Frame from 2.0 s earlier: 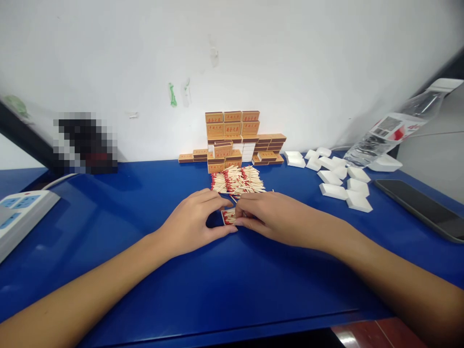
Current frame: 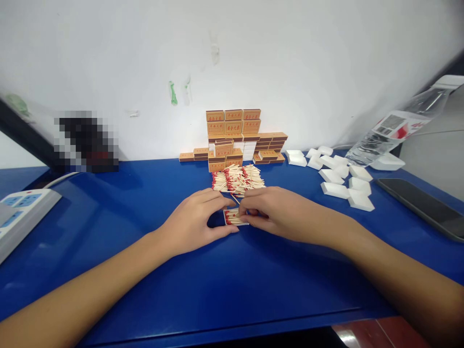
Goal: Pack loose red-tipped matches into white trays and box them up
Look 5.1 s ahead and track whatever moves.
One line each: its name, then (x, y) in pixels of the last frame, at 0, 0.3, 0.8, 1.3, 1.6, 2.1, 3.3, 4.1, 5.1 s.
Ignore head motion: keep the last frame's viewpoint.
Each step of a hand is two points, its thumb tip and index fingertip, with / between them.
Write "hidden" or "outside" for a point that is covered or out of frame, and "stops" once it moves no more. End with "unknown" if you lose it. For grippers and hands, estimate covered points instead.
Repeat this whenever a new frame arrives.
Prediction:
left hand: (239, 229)/(237, 210) (239, 230)/(238, 211) (239, 229)/(238, 210) (238, 229)/(235, 205) (238, 229)/(237, 204) (238, 226)/(239, 202) (238, 229)/(240, 191) (237, 230)/(241, 193) (236, 228)/(240, 189)
right hand: (244, 217)/(247, 223) (246, 213)/(247, 218) (243, 215)/(251, 220) (238, 214)/(244, 219) (244, 213)/(250, 217) (252, 198)/(255, 205) (237, 216)/(246, 220) (237, 219)/(243, 222) (238, 201)/(245, 203)

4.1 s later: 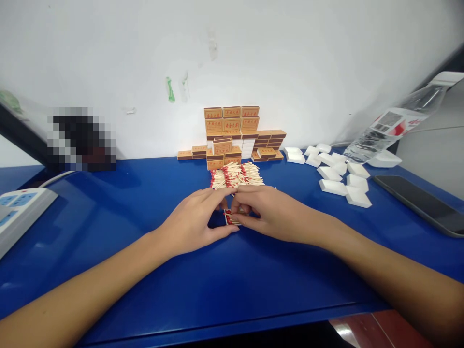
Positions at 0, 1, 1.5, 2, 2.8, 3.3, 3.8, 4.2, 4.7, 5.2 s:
red-tipped match: hidden hidden hidden hidden hidden hidden hidden (241, 198) (235, 211) (235, 213)
left hand: (236, 227)/(240, 191) (234, 225)/(239, 187) (232, 221)/(233, 183) (234, 221)/(234, 185) (235, 223)/(237, 187) stops
right hand: (235, 217)/(242, 220) (237, 199)/(244, 201) (244, 197)/(252, 201) (246, 194)/(249, 197) (242, 204)/(244, 209) (240, 207)/(241, 211) (244, 194)/(247, 197) (247, 196)/(250, 199) (243, 205)/(245, 211) (239, 207)/(252, 211)

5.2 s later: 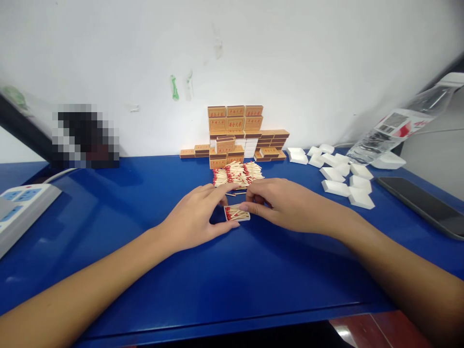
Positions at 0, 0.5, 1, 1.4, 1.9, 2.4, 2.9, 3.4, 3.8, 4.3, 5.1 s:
red-tipped match: hidden hidden hidden hidden hidden hidden (250, 204) (238, 207) hidden hidden hidden
left hand: (237, 224)/(242, 187) (236, 224)/(240, 187) (236, 224)/(240, 187) (237, 224)/(241, 186) (237, 224)/(240, 186) (236, 220)/(238, 184) (234, 219)/(235, 188) (239, 223)/(241, 189) (239, 222)/(240, 188) (238, 223)/(240, 197) (232, 231)/(220, 210)
right hand: (242, 205)/(255, 209) (247, 209)/(255, 215) (250, 219)/(263, 225) (247, 220)/(263, 224) (251, 209)/(256, 213) (252, 199)/(261, 205) (258, 203)/(262, 208) (245, 208)/(251, 212) (251, 190)/(255, 197) (249, 196)/(252, 199) (229, 195)/(235, 198)

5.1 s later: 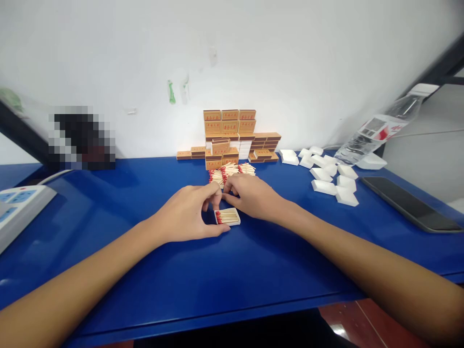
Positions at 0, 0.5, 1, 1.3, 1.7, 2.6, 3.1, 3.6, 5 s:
white tray of matches: (228, 217) (227, 213) (226, 212) (227, 212) (230, 210) (228, 207) (229, 206) (228, 208) (230, 209)
left hand: (228, 229)/(215, 209) (227, 224)/(215, 202) (228, 223)/(223, 200) (226, 222)/(229, 196) (229, 221)/(229, 195) (227, 216)/(228, 189) (228, 216)/(229, 187) (228, 218)/(229, 191) (230, 219)/(232, 192)
right hand: (225, 195)/(231, 198) (232, 203)/(240, 209) (232, 211)/(239, 216) (235, 209)/(240, 213) (246, 189)/(248, 191) (237, 209)/(239, 211) (239, 203)/(240, 209) (240, 208)/(242, 213) (259, 193)/(258, 194)

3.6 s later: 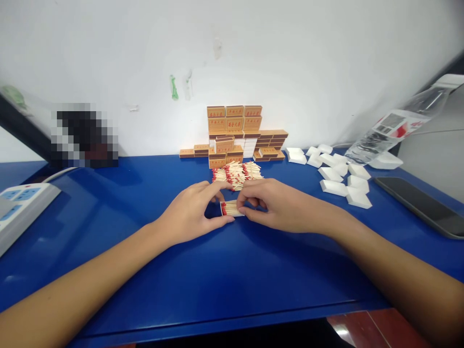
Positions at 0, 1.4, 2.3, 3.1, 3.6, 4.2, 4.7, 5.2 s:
right hand: (244, 209)/(247, 215) (264, 193)/(263, 194) (237, 209)/(244, 212) (247, 195)/(253, 200) (254, 189)/(256, 193) (243, 203)/(249, 206) (273, 188)/(278, 191) (284, 194)/(286, 197)

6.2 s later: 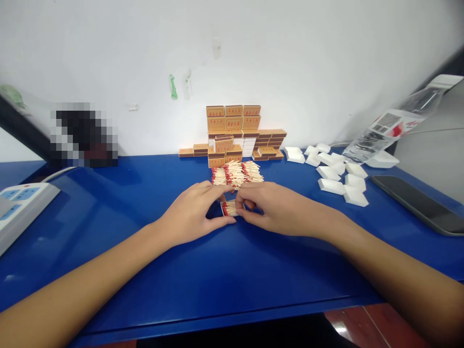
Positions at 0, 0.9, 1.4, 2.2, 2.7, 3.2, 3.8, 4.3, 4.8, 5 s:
right hand: (242, 212)/(246, 215) (245, 208)/(248, 211) (256, 187)/(256, 190) (259, 189)/(266, 192) (241, 214)/(246, 218) (242, 208)/(250, 212) (254, 196)/(256, 202) (251, 212)/(245, 219) (291, 148)/(292, 152) (270, 150)/(276, 150)

